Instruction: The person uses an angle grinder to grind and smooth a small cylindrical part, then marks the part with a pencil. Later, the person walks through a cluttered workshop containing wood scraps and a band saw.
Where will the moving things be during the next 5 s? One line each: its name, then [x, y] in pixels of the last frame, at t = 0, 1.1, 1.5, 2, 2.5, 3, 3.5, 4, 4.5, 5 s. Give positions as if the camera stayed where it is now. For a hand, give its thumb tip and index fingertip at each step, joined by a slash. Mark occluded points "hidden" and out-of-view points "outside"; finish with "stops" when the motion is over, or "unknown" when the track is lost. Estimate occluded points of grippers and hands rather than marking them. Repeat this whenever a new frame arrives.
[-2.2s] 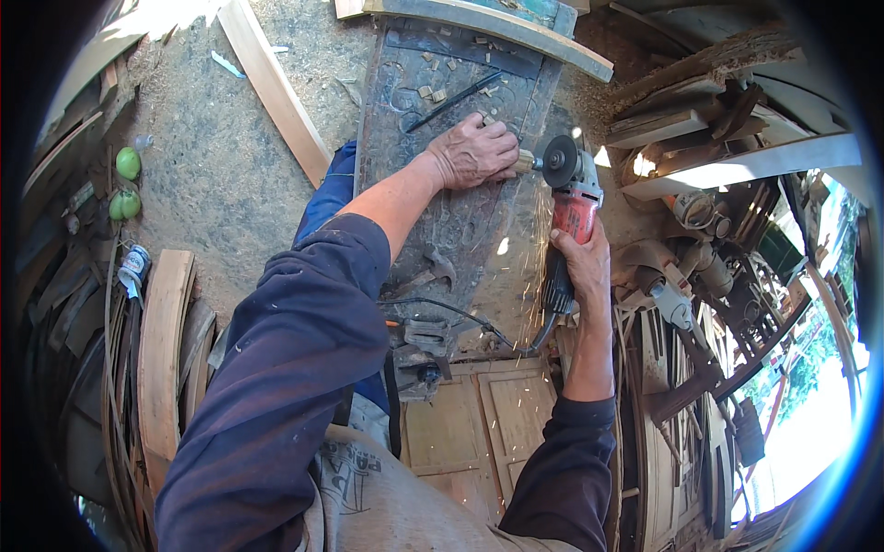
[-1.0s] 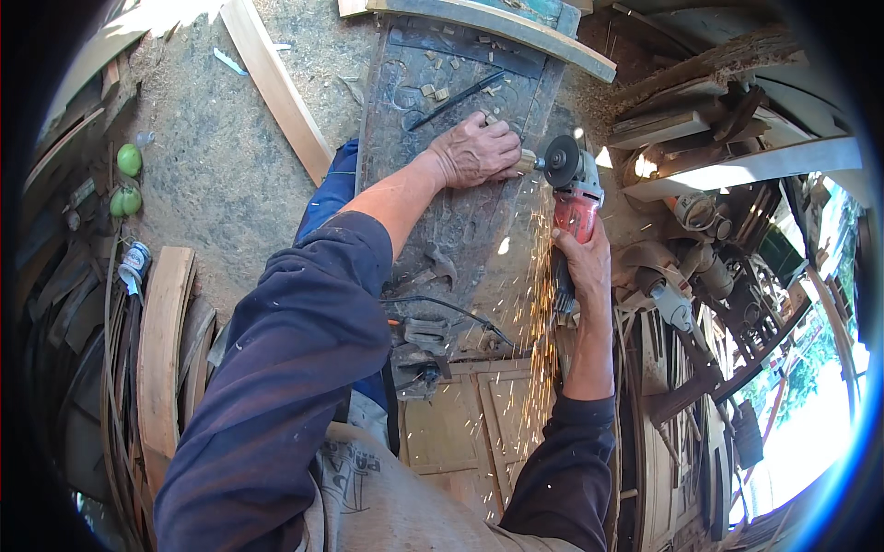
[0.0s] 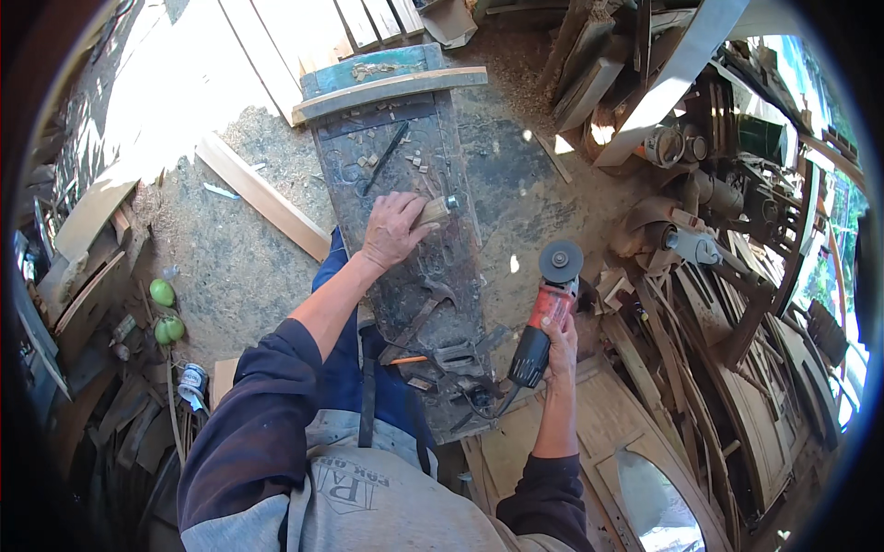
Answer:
red and black angle grinder: [548, 312] [474, 313] [454, 340] [436, 455] [422, 468] [394, 448] [437, 425] [499, 348] [517, 373] [501, 348]
small wooden handle with metal ring: [424, 214] [378, 237] [380, 252] [352, 372] [373, 389] [378, 292] [446, 194] [439, 203] stops
left hand: [431, 230]/[425, 202] [391, 256]/[374, 223] [386, 262]/[392, 226] [362, 377]/[360, 360] [376, 402]/[372, 372] [376, 304]/[381, 275] [442, 211]/[451, 188] [463, 398]/[457, 342] [500, 425]/[493, 367] [474, 364]/[464, 330]
right hand: [546, 316]/[553, 305] [475, 325]/[461, 314] [454, 362]/[435, 338] [429, 477]/[422, 442] [421, 480]/[423, 453] [402, 458]/[398, 431] [437, 433]/[438, 405] [526, 370]/[506, 336] [555, 359]/[524, 329] [502, 341]/[510, 331]

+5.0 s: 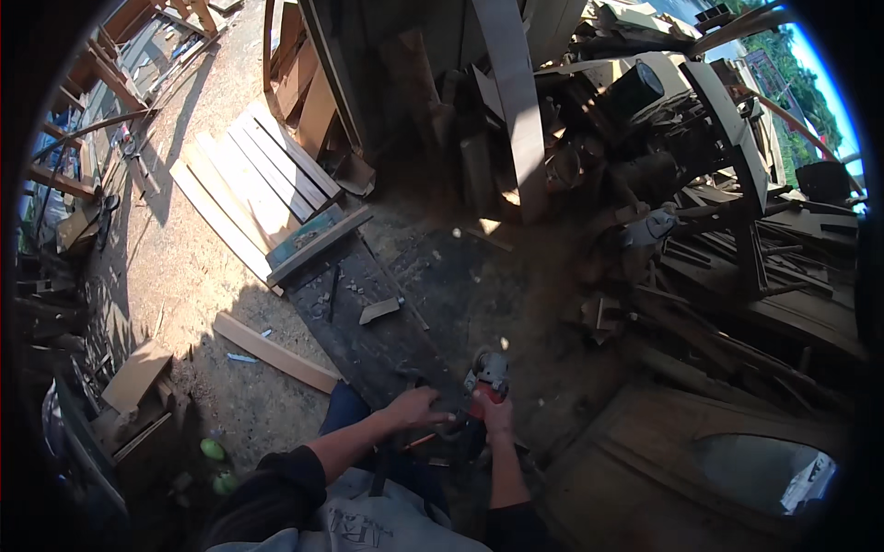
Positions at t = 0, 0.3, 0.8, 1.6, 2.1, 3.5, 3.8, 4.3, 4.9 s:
red and black angle grinder: [482, 400] [469, 366] [444, 336] [451, 338] [444, 333] [446, 329] [444, 329] [450, 327] [442, 325]
left hand: [450, 415]/[438, 395] [389, 328]/[381, 304] [380, 323]/[384, 309] [387, 322]/[386, 300] [387, 320]/[386, 298] [384, 315]/[384, 297] [385, 315]/[384, 298] [383, 310]/[382, 293] [378, 311]/[381, 298]
right hand: [476, 393]/[486, 385] [453, 365]/[474, 352] [428, 332]/[447, 321] [434, 332]/[453, 322] [427, 330]/[447, 319] [430, 328]/[448, 317] [427, 327]/[443, 313] [434, 323]/[449, 314] [426, 323]/[442, 310]

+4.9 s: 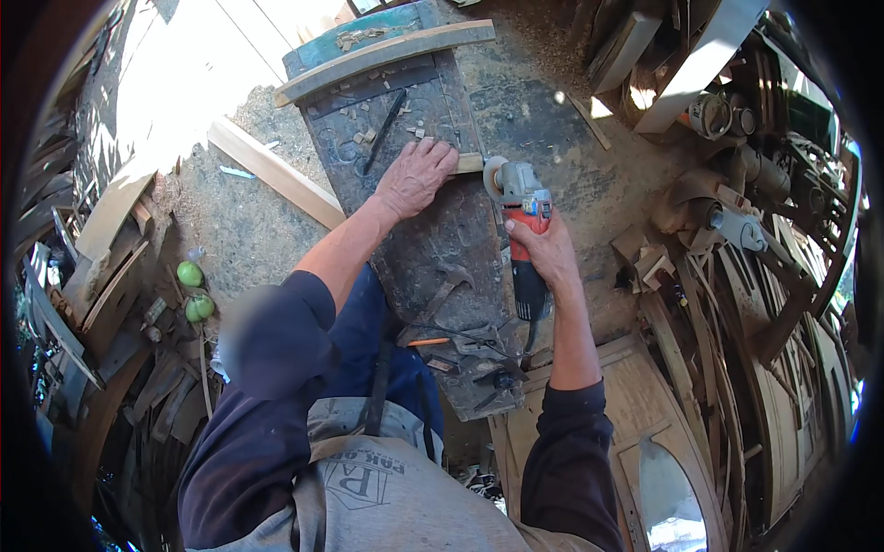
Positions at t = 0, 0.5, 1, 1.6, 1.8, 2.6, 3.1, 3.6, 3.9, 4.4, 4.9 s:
red and black angle grinder: [525, 232] [529, 227] [526, 234] [526, 239] [533, 245] [522, 234] [522, 226] [547, 275] [544, 268] [535, 260] [535, 251]
small wooden handle with metal ring: [457, 164] [458, 159] [458, 158] [459, 158] [459, 152] [457, 154] [456, 154] [469, 181] [475, 189] [473, 189] [472, 181]
left hand: [441, 173]/[453, 156] [448, 170]/[455, 142] [448, 170]/[456, 143] [449, 167]/[457, 140] [445, 169]/[458, 136] [440, 165]/[456, 135] [440, 164]/[457, 136] [460, 195]/[462, 177] [469, 205]/[458, 188] [469, 203]/[459, 187] [467, 196]/[453, 182]
right hand: [508, 224]/[529, 207] [513, 218]/[530, 205] [509, 226]/[526, 212] [513, 227]/[521, 223] [525, 229]/[527, 229] [508, 225]/[521, 214] [508, 215]/[517, 209] [546, 259]/[541, 257] [545, 250]/[535, 250] [535, 244]/[524, 243] [534, 234]/[525, 234]

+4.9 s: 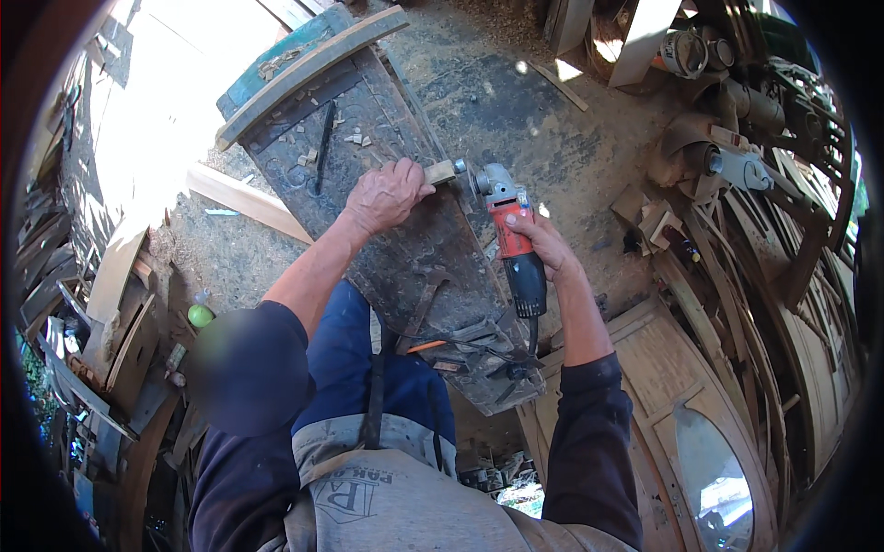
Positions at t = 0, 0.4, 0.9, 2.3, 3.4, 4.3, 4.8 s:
small wooden handle with metal ring: [431, 175] [429, 174] [426, 176] [419, 170] [414, 164] [417, 164] [410, 165]
left hand: [429, 192]/[412, 180] [426, 198]/[413, 177] [421, 196]/[410, 175] [412, 182]/[408, 166] [410, 180]/[409, 157] [414, 179]/[412, 154] [406, 175]/[401, 144]
right hand: [507, 217]/[502, 219] [511, 218]/[505, 220] [504, 213]/[500, 213] [497, 214]/[494, 212] [493, 214]/[490, 213] [493, 214]/[499, 201] [508, 229]/[506, 223]

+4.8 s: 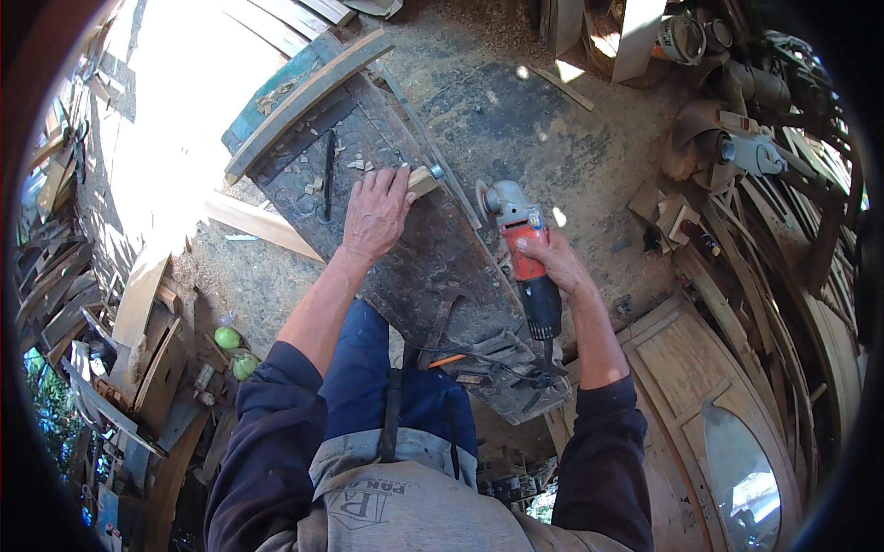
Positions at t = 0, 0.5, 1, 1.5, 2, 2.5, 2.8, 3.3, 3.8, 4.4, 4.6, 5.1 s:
red and black angle grinder: [526, 253] [539, 322] [508, 370] [458, 434] [396, 447] [368, 395] [333, 347] [389, 227] [423, 213] [399, 239] stops
small wooden handle with metal ring: [414, 185] [397, 194] [397, 194] [397, 194] [397, 194] [397, 194] [397, 194] [397, 194] [397, 194] [398, 194] [403, 203] [246, 546]
left hand: [412, 195]/[404, 165] [518, 387]/[492, 351] [473, 413]/[455, 377] [395, 426]/[404, 395] [347, 444]/[365, 425] [318, 413]/[322, 396] [276, 380]/[274, 365] [270, 372]/[266, 358] [279, 363]/[276, 350] [283, 368]/[282, 361] [283, 370]/[282, 363] [282, 545]/[270, 547]
right hand: [517, 242]/[516, 235] [576, 315]/[545, 288] [510, 361]/[513, 351] [445, 412]/[448, 398] [375, 413]/[376, 408] [350, 382]/[369, 370] [331, 344]/[352, 324] [380, 232]/[395, 222] [424, 206]/[445, 199] [387, 205]/[420, 202] [393, 203]/[420, 201] [260, 520]/[267, 548]

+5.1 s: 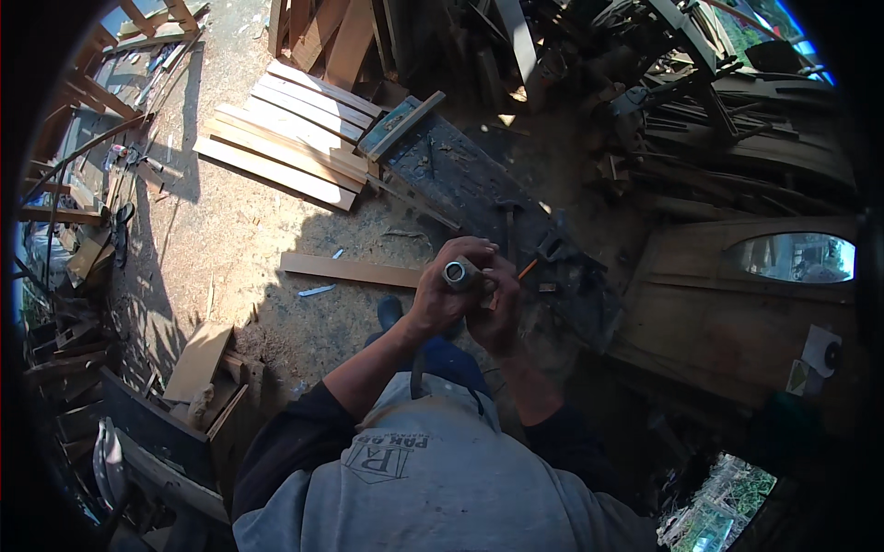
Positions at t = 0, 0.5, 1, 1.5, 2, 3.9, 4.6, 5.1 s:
small wooden handle with metal ring: [460, 277] [456, 302] [485, 238] [489, 193] hidden hidden hidden hidden
left hand: [492, 287]/[489, 250] [475, 310]/[476, 288] [430, 325]/[419, 320] [481, 468]/[480, 467] [470, 439]/[472, 434] outside unknown
right hand: [460, 286]/[484, 267] [472, 344]/[490, 313] [479, 251]/[492, 237] [489, 202]/[495, 188] [432, 338]/[418, 328] [363, 454]/[356, 457] [335, 418]/[327, 412] [317, 418]/[308, 413]

